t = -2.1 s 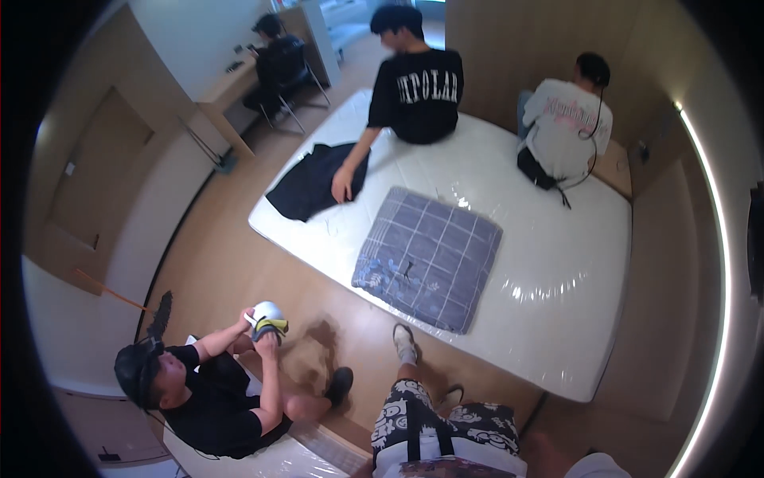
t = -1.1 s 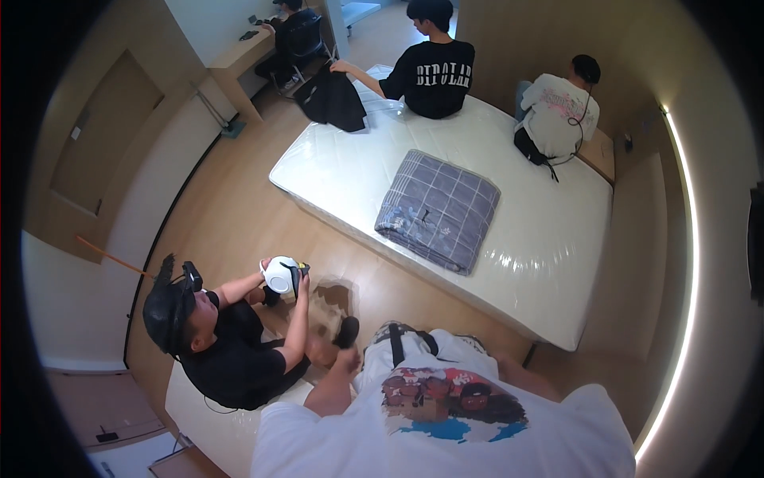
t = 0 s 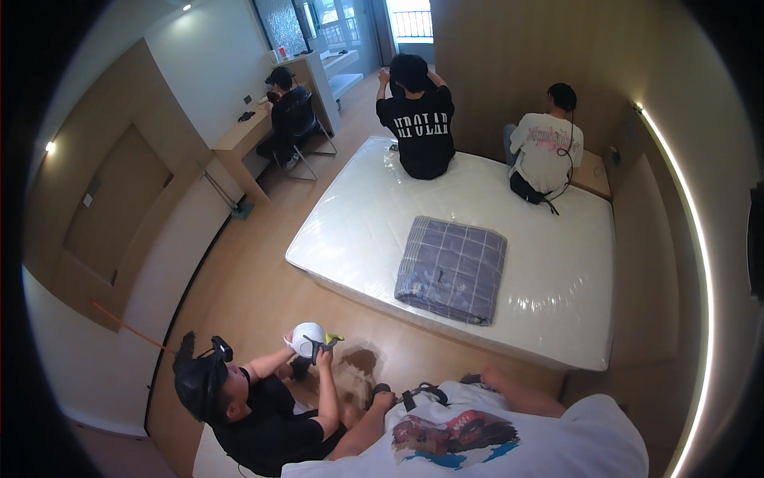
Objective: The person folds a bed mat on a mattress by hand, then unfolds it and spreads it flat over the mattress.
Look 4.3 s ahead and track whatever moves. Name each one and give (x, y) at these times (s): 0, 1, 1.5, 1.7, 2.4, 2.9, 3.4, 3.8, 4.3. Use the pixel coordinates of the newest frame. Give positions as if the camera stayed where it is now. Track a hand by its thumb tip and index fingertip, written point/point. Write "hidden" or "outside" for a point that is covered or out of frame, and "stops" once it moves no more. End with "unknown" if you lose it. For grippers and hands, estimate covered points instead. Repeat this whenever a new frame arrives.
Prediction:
left hand: (395, 396)/(394, 398) (389, 403)/(390, 404) (387, 401)/(388, 403) (391, 401)/(392, 403) (411, 372)/(410, 375) (409, 318)/(399, 316) (412, 309)/(420, 292) (418, 324)/(416, 321) (409, 305)/(405, 307)
right hand: (477, 380)/(478, 379) (467, 368)/(469, 372) (474, 374)/(475, 374) (480, 375)/(481, 376) (507, 357)/(506, 360) (525, 371)/(526, 370) (511, 367)/(515, 369) (509, 386)/(513, 390) (516, 399)/(519, 405)

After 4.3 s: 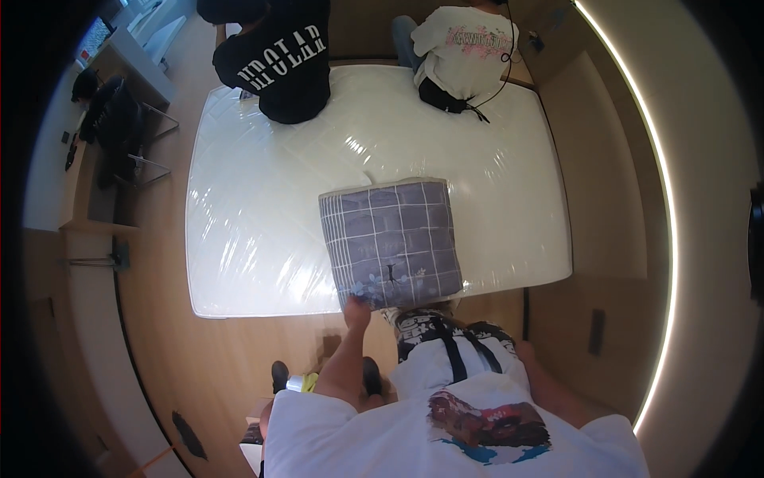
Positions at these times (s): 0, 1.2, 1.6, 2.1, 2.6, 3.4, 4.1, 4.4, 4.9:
purple-gray checkered bed mat: (390, 243) (379, 256) (388, 252) (380, 244) (406, 235) (409, 267) (451, 258) (456, 253) (475, 250)
left hand: (363, 299)/(359, 300) (345, 294)/(337, 296) (341, 284)/(341, 285) (344, 289)/(343, 290) (361, 308)/(349, 313) (417, 312)/(399, 303) (505, 309)/(500, 304) (482, 312)/(476, 308) (459, 303)/(452, 293)
right hand: (511, 347)/(515, 348) (469, 288)/(467, 289) (456, 253)/(446, 262) (442, 246)/(437, 249) (459, 309)/(462, 300) (428, 338)/(436, 305) (538, 283)/(532, 273) (543, 268)/(535, 260) (589, 270)/(576, 251)

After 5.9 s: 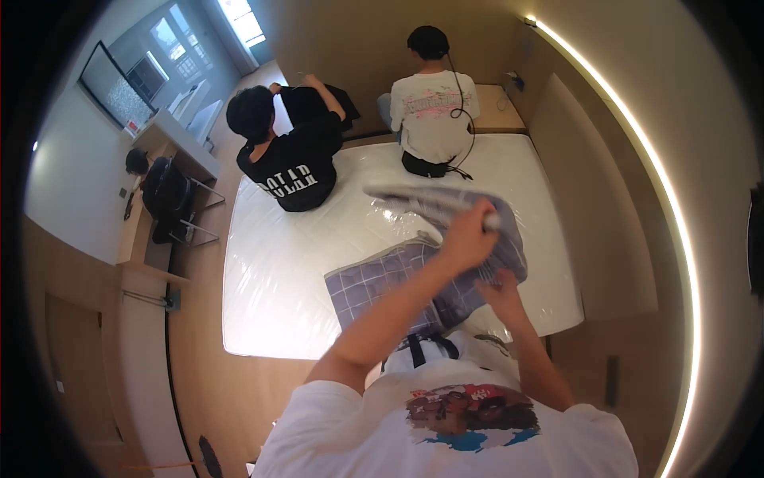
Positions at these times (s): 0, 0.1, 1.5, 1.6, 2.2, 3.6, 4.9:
purple-gray checkered bed mat: (436, 269) (427, 269) (447, 294) (476, 280) (442, 296) (448, 298) (387, 193)
left hand: (494, 232)/(490, 213) (513, 262)/(514, 243) (390, 379)/(391, 385) (393, 377)/(393, 382) (400, 384)/(397, 385) (356, 319)/(364, 321) (145, 238)/(156, 229)
right hand: (480, 281)/(497, 268) (478, 284)/(494, 267) (469, 282)/(471, 275) (477, 277)/(479, 268) (480, 259)/(478, 235) (514, 350)/(525, 347) (679, 129)/(669, 123)

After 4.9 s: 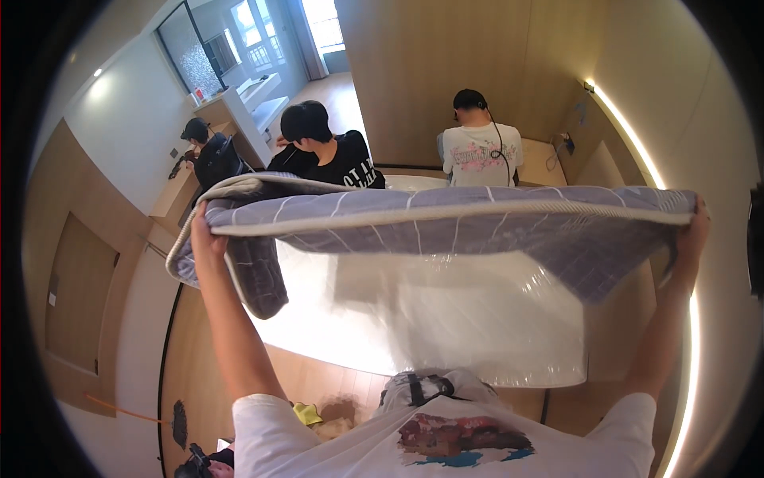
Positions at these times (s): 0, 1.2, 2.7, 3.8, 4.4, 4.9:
purple-gray checkered bed mat: (436, 221) (438, 328) (451, 214) (429, 296) stops
left hand: (204, 198)/(217, 194) (281, 366)/(293, 358) (149, 226)/(164, 212) (319, 356)/(321, 357) (360, 357)/(362, 358) (438, 388)/(434, 388)
right hand: (698, 198)/(690, 193) (608, 360)/(603, 353) (734, 248)/(733, 238) (585, 341)/(584, 341) (548, 414)/(545, 418) (538, 395)/(535, 397)

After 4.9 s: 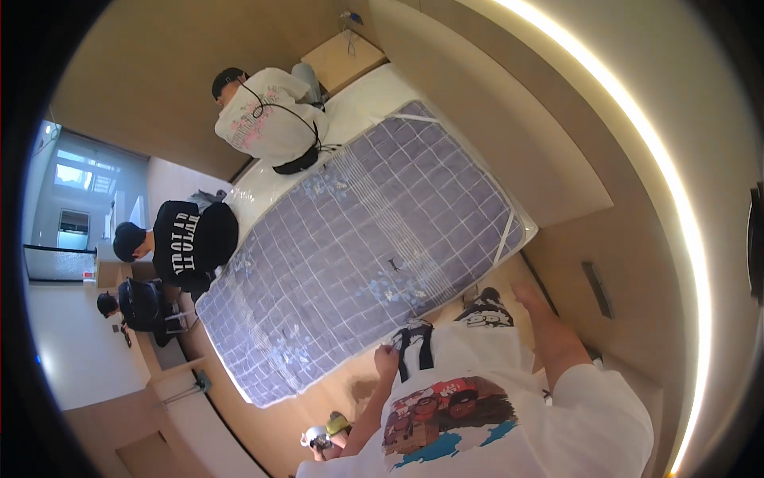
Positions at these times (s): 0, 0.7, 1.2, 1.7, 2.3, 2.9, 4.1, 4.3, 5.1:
purple-gray checkered bed mat: (356, 247) (368, 244) (353, 243) (323, 272) (333, 283) (265, 306) (302, 290) (304, 288) (307, 273)
left hand: (393, 348)/(391, 348) (414, 405)/(413, 406) (415, 387)/(410, 387) (476, 254)/(468, 241) (534, 261)/(532, 246) (322, 333)/(335, 327) (343, 352)/(351, 358) (358, 352)/(364, 351) (353, 361)/(359, 356)
right hand: (510, 284)/(510, 286) (522, 230)/(534, 221) (500, 231)/(505, 226) (471, 225)/(471, 225) (491, 128)/(484, 137) (287, 180)/(287, 169) (367, 218)/(368, 206) (350, 188)/(352, 184) (327, 135)/(331, 133)

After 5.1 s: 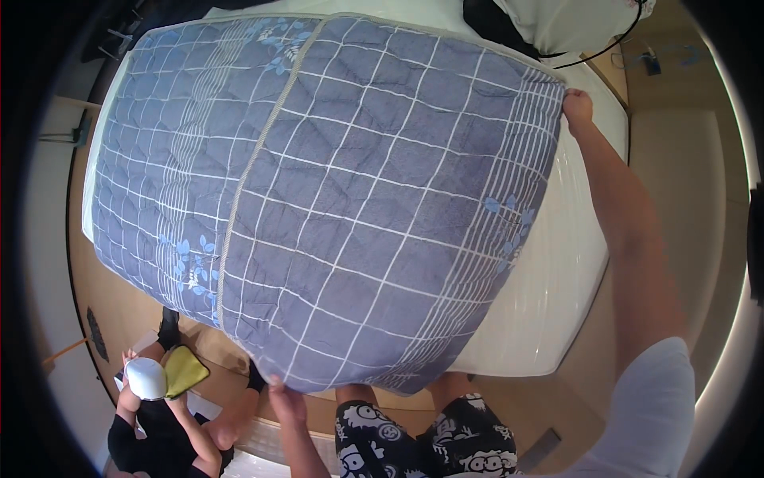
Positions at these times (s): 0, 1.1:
purple-gray checkered bed mat: (322, 191) (290, 208)
left hand: (273, 376)/(279, 362) (408, 368)/(420, 362)
right hand: (568, 87)/(566, 90) (524, 157)/(528, 159)

